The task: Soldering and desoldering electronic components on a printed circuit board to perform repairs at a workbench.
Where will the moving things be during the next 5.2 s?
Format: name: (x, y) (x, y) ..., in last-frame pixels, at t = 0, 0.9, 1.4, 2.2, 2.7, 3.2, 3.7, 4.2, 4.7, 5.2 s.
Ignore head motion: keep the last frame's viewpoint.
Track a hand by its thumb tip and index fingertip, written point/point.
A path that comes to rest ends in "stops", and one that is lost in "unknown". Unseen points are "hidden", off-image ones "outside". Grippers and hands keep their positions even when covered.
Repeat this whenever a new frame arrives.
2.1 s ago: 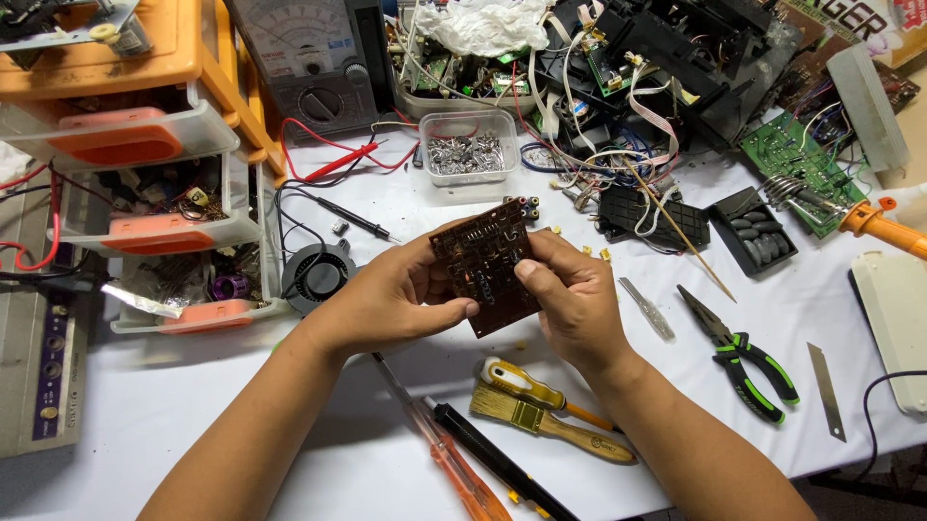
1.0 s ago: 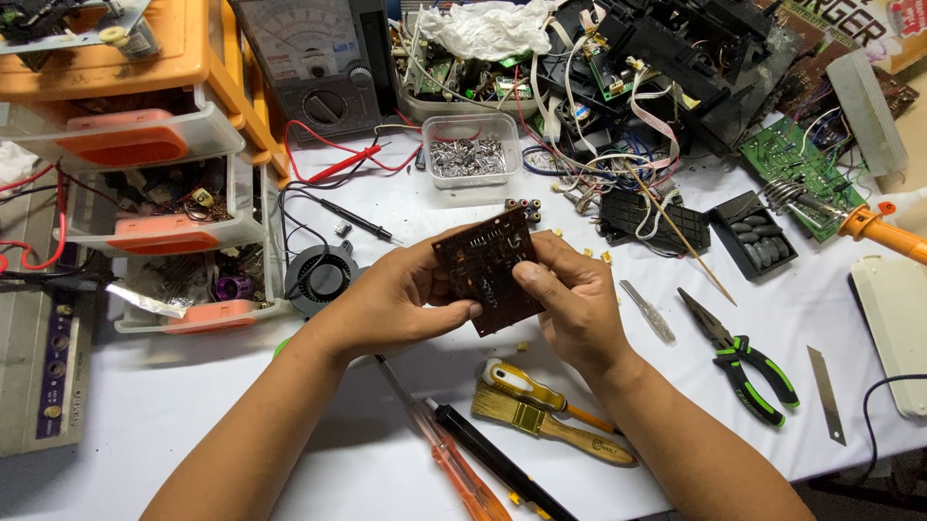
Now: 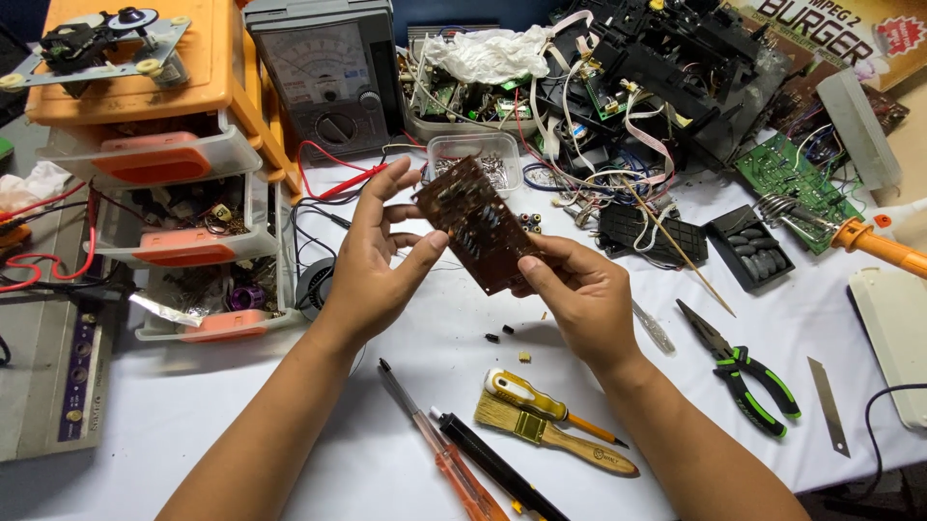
brown and green circuit board: (477, 226) (458, 255) (466, 242) (465, 266) (468, 279) stops
orange soldering iron: (866, 240) (866, 240) (866, 240) (866, 240) (866, 240) (866, 240) (866, 240) (866, 240) (891, 247) (848, 238)
thin solder wire: hidden hidden hidden hidden hidden hidden hidden hidden (407, 304) (342, 263)
left hand: (443, 239)/(407, 165) (461, 259)/(447, 205) (462, 252)/(442, 184) (447, 307)/(448, 224) (452, 325)/(453, 244) (444, 314)/(443, 243) (402, 321)/(393, 280) (389, 326)/(367, 327) (393, 319)/(377, 329) (335, 288)/(336, 291)
right hand: (523, 262)/(522, 238) (509, 281)/(504, 257) (525, 262)/(519, 247) (520, 289)/(507, 280) (521, 309)/(505, 296) (518, 311)/(502, 296) (609, 241)/(611, 247) outside outside/(924, 245) outside/(917, 250)

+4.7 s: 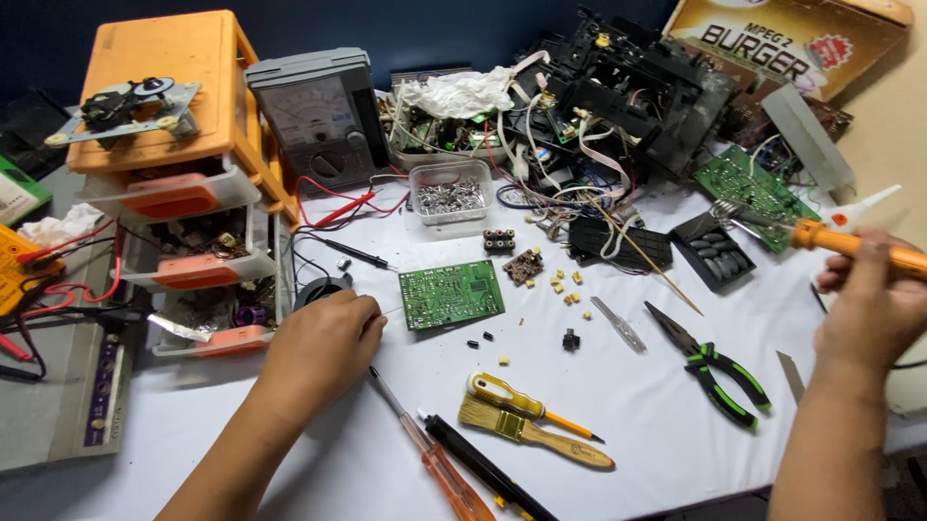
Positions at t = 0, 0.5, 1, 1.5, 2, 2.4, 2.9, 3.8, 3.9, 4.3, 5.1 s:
orange soldering iron: (829, 239) (776, 231) (705, 220) (593, 282) (579, 302) (570, 315) (563, 323) stops
thin solder wire: (390, 311) (329, 274) (394, 251) hidden hidden hidden hidden hidden hidden hidden hidden
left hand: (377, 324)/(364, 335) (322, 296)/(324, 299) (356, 266)/(361, 270) (407, 294)/(404, 290) (412, 293)/(407, 296) (411, 286)/(407, 287) (419, 293)/(411, 293) (416, 292)/(405, 298) (416, 293)/(406, 298) (417, 294)/(408, 297) (409, 292)/(407, 292)
right hand: (872, 240)/(856, 236) (888, 260)/(875, 245) (698, 221)/(708, 201) (583, 279)/(582, 267) (566, 301)/(568, 290) (557, 313)/(558, 301) (548, 321)/(551, 308) stops

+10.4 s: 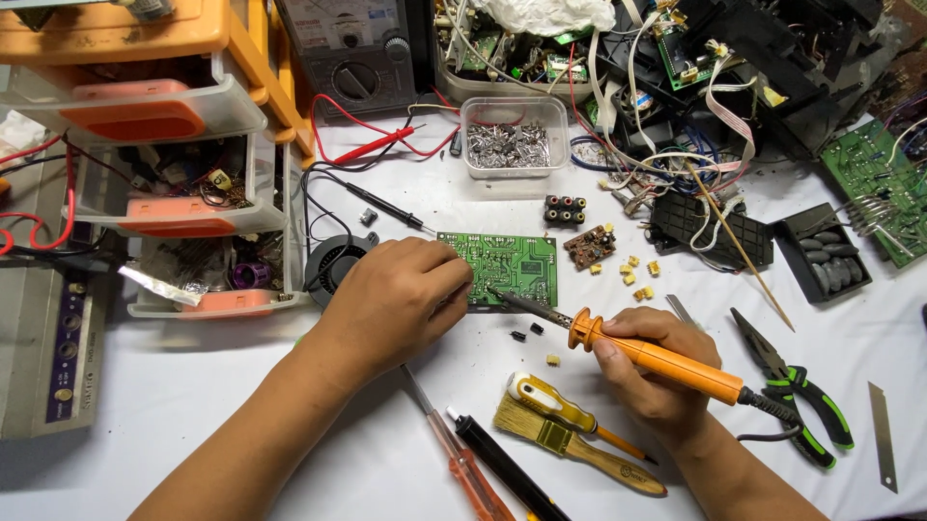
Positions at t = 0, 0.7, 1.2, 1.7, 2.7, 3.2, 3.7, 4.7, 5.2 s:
left hand: (456, 283)/(450, 286) (460, 281)/(447, 287) (461, 279)/(447, 286) (456, 278)/(445, 285) (460, 282)/(451, 286) (462, 283)/(451, 286) (462, 282)/(453, 285) (449, 266)/(442, 261) (456, 271)/(439, 276)

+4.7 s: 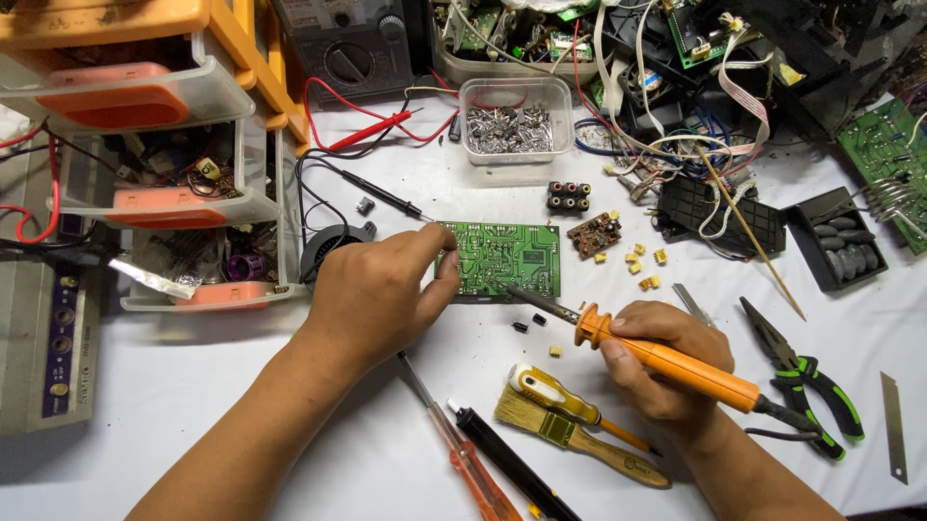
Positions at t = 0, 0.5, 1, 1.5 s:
orange soldering iron: (630, 343) (619, 342) (608, 346) (607, 346)
left hand: (447, 257)/(440, 252) (455, 262)/(437, 268) (458, 268)/(442, 272) (459, 269)/(443, 273)
right hand: (610, 338)/(618, 328) (600, 340)/(609, 329) (589, 341)/(601, 331) (590, 342)/(602, 331)

